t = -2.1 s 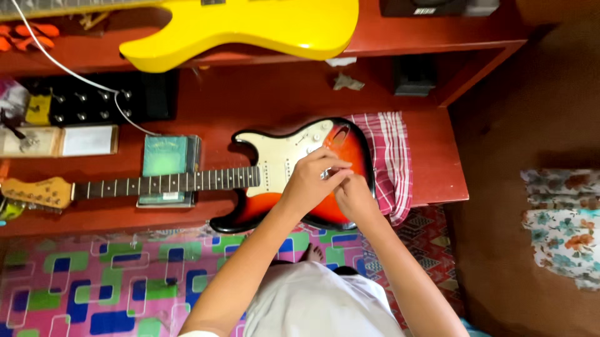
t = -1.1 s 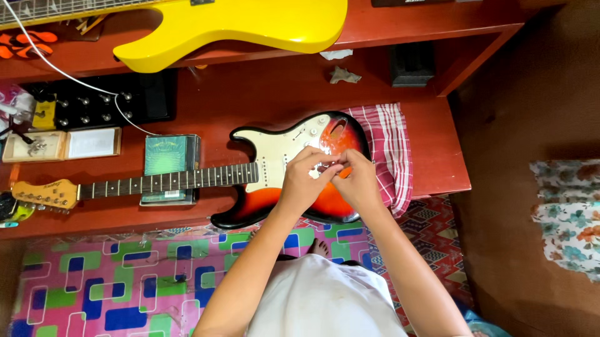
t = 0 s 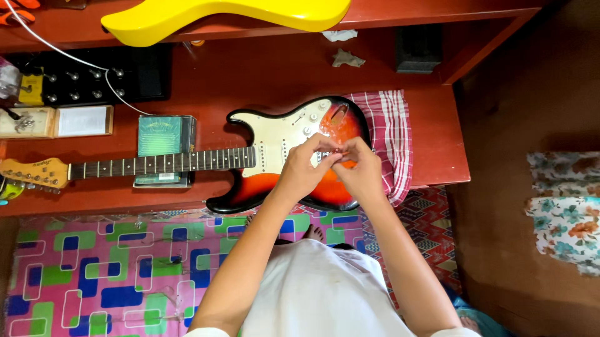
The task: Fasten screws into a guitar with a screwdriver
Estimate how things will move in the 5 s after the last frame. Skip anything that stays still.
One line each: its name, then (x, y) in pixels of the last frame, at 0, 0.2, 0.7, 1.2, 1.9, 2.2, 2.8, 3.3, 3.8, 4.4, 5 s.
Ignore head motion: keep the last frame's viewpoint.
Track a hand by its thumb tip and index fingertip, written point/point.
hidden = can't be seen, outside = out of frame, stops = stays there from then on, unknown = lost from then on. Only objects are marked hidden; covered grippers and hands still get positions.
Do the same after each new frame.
red-handled screwdriver: (336, 153) (336, 155) (336, 155) (331, 153) (317, 137) (209, 190) outside outside outside outside outside
left hand: (339, 157)/(340, 147) (334, 156)/(342, 148) (336, 154)/(342, 148) (335, 157)/(336, 149) (314, 138)/(323, 122) (215, 190)/(216, 179) outside outside outside outside outside
right hand: (335, 161)/(342, 153) (335, 159)/(338, 155) (336, 159)/(337, 150) (332, 164)/(329, 160) (314, 150)/(316, 143) (214, 203)/(227, 207) outside outside outside outside outside

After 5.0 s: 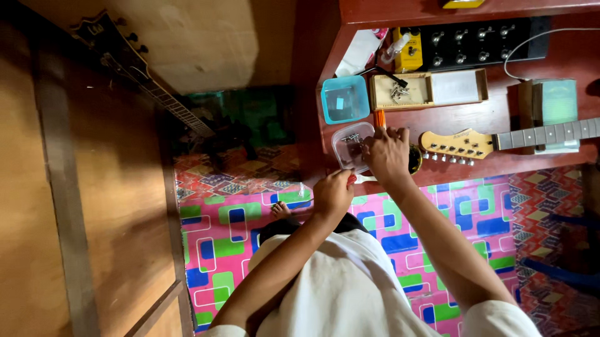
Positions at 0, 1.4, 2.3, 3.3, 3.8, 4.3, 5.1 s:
red-handled screwdriver: (352, 180) (344, 180) (372, 176) outside outside outside outside
left hand: (350, 182)/(351, 178) (344, 181)/(348, 174) (379, 175)/(377, 166) outside outside outside outside
right hand: (364, 148)/(369, 149) (352, 152)/(357, 145) (393, 170)/(392, 163) outside outside outside outside

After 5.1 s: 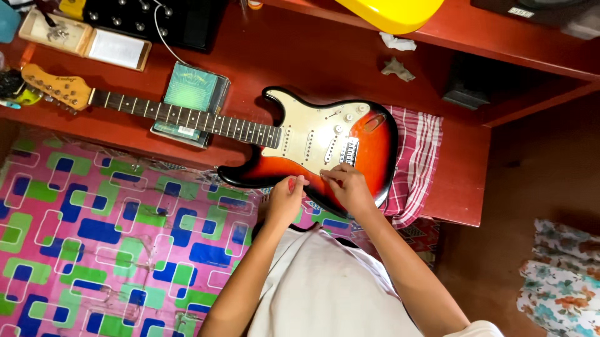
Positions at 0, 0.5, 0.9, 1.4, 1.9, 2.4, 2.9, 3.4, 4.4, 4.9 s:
red-handled screwdriver: (292, 184) (290, 177) (293, 174) (341, 164) (351, 171) (348, 170) (343, 171) (339, 172) (336, 167) (339, 164)
left hand: (302, 177)/(309, 183) (300, 169)/(308, 176) (302, 166)/(314, 174) (355, 162)/(362, 128) (319, 180)/(320, 172) (319, 178)/(318, 174) (319, 178)/(318, 175) (319, 179)/(318, 175) (336, 167)/(340, 160) (338, 165)/(341, 157)
right hand: (327, 181)/(321, 176) (328, 182)/(322, 176) (329, 177)/(328, 171) (337, 181)/(338, 169) (354, 164)/(341, 168) (349, 164)/(337, 168) (344, 166)/(334, 171) (341, 166)/(334, 170) (333, 171)/(336, 165) (333, 167)/(337, 162)

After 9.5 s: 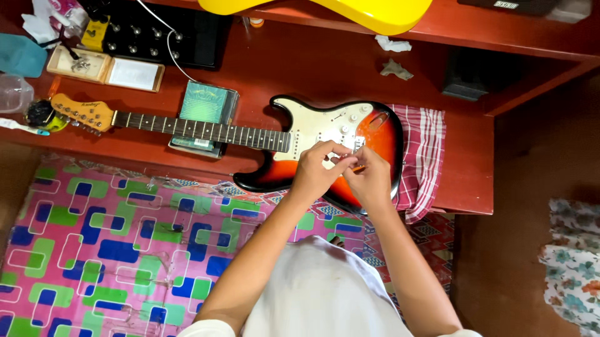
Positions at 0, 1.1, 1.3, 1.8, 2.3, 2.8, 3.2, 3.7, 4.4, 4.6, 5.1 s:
red-handled screwdriver: (347, 159) (195, 203) (131, 197) outside outside outside outside outside (27, 158) (65, 202) (217, 217)
small metal screw: hidden hidden hidden hidden hidden hidden hidden hidden hidden (33, 194) (228, 219)
left hand: (351, 160)/(351, 152) (199, 206)/(198, 195) (134, 200)/(138, 191) outside outside outside outside outside (34, 162)/(31, 168) (83, 196)/(81, 195) (235, 218)/(238, 219)
right hand: (347, 160)/(351, 161) (202, 220)/(207, 226) (129, 217)/(135, 220) (24, 203)/(26, 199) (15, 95)/(12, 93) (40, 101)/(40, 101) (25, 105)/(31, 103) outside outside (28, 196)/(33, 194) (227, 221)/(230, 218)

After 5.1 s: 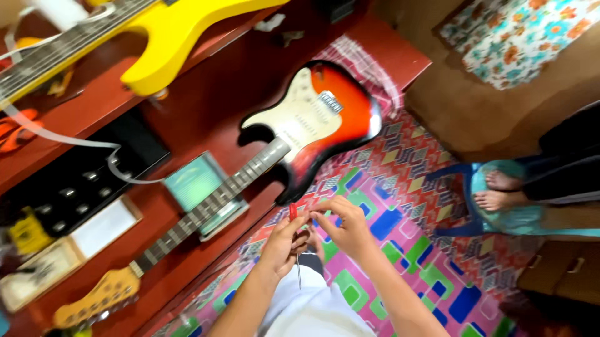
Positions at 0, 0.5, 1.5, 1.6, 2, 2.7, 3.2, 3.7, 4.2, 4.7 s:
red-handled screwdriver: (294, 232) (315, 204) (324, 178) (322, 181) (306, 179) (296, 155) (328, 92) (331, 110) (330, 114) (329, 114)
small metal screw: (311, 213) (314, 136) (317, 137) (315, 137) (312, 138) (315, 135) hidden hidden hidden hidden
left hand: (306, 218)/(309, 217) (315, 179)/(325, 183) (312, 157)/(319, 158) (309, 159)/(316, 160) (297, 159)/(305, 159) (293, 142)/(303, 143) (330, 93)/(320, 84) (316, 139)/(312, 136) stops
right hand: (312, 214)/(311, 211) (314, 137)/(314, 135) (319, 136)/(318, 135) (318, 138)/(318, 136) (316, 139)/(314, 137) (319, 132)/(312, 130) (326, 103)/(325, 105) (334, 96)/(332, 104) (332, 102)/(329, 108) (331, 104)/(329, 110)

